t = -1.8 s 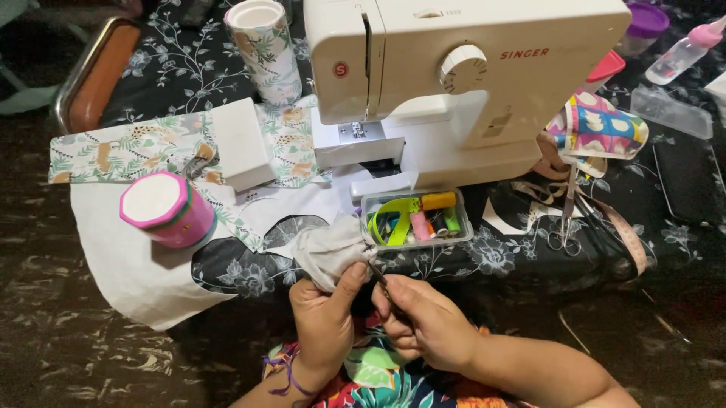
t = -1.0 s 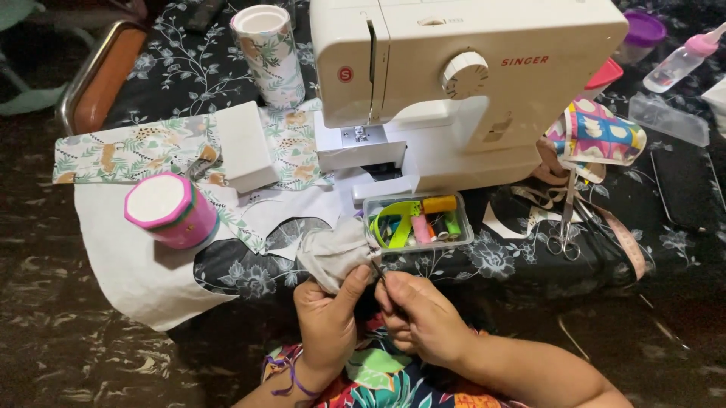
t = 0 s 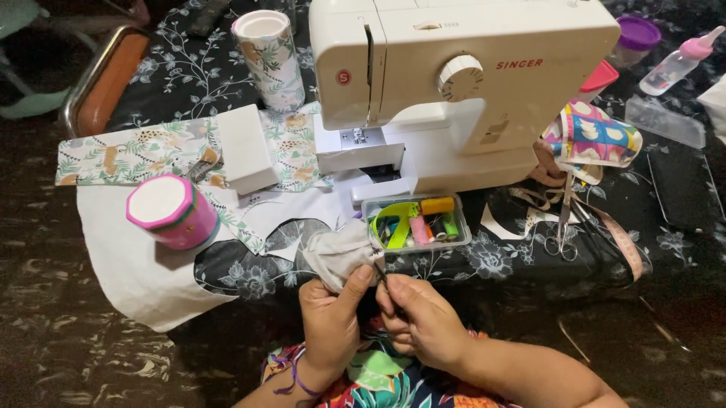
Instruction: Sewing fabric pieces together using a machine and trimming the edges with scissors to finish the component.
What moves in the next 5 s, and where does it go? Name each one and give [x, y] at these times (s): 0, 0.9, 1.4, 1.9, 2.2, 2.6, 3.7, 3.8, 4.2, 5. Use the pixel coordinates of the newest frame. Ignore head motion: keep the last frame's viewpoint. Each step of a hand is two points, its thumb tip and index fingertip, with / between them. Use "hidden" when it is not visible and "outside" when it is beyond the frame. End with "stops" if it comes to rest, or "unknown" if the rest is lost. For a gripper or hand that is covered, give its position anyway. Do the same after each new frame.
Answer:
small white gathered fabric piece: [339, 254] [358, 258] [360, 256] [351, 253] stops
small thread snips: [385, 282] [420, 246] [417, 236] [396, 280] [394, 278] [395, 277] [399, 282] stops
left hand: [367, 269]/[373, 260] [372, 269]/[375, 249] [384, 271]/[380, 249] [384, 271]/[382, 264] [385, 271]/[381, 258] [384, 270]/[382, 261] [380, 266]/[380, 252] stops
right hand: [392, 276]/[391, 309] [396, 259]/[396, 263] [403, 246]/[405, 256] [404, 274]/[401, 306] stops

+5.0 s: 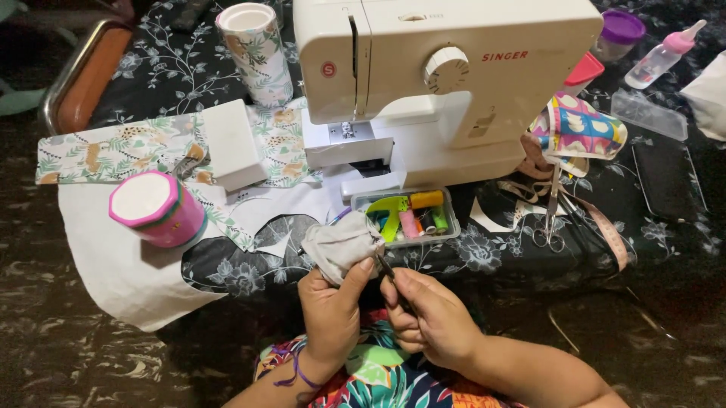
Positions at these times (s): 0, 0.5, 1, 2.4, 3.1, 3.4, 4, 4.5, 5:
small white gathered fabric piece: [341, 244] [343, 247] [343, 249] [358, 253] [355, 256] [355, 259] [352, 256] [350, 266] [357, 271]
small thread snips: [390, 275] [390, 276] [390, 277] [410, 241] [404, 249] [403, 245] [404, 247] [402, 266] [397, 307]
left hand: [368, 260]/[368, 245] [371, 263]/[372, 248] [374, 266]/[375, 253] [365, 263]/[372, 249] [371, 262]/[367, 247] [367, 264]/[362, 247] [366, 268]/[356, 243] [360, 281]/[359, 258] [366, 280]/[370, 270]
right hand: [398, 270]/[394, 301] [397, 270]/[393, 301] [396, 270]/[394, 302] [388, 257]/[392, 260] [383, 255]/[388, 265] [384, 256]/[386, 264] [384, 255]/[384, 262] [376, 278]/[379, 262] [385, 309]/[379, 290]

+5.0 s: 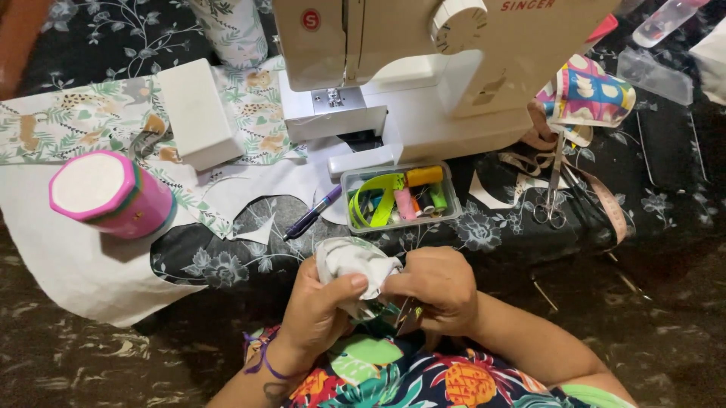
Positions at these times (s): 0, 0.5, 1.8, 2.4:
small white gathered fabric piece: [356, 269] [353, 265] [337, 261] [337, 260]
small thread snips: [405, 313] [406, 306] [397, 302] [399, 300]
left hand: [365, 277]/[369, 263] [364, 271]/[366, 261] [362, 278]/[354, 264] [363, 279]/[352, 267]
right hand: [392, 318]/[383, 291] [387, 298]/[384, 284] [397, 275]/[395, 321] [398, 273]/[398, 319]

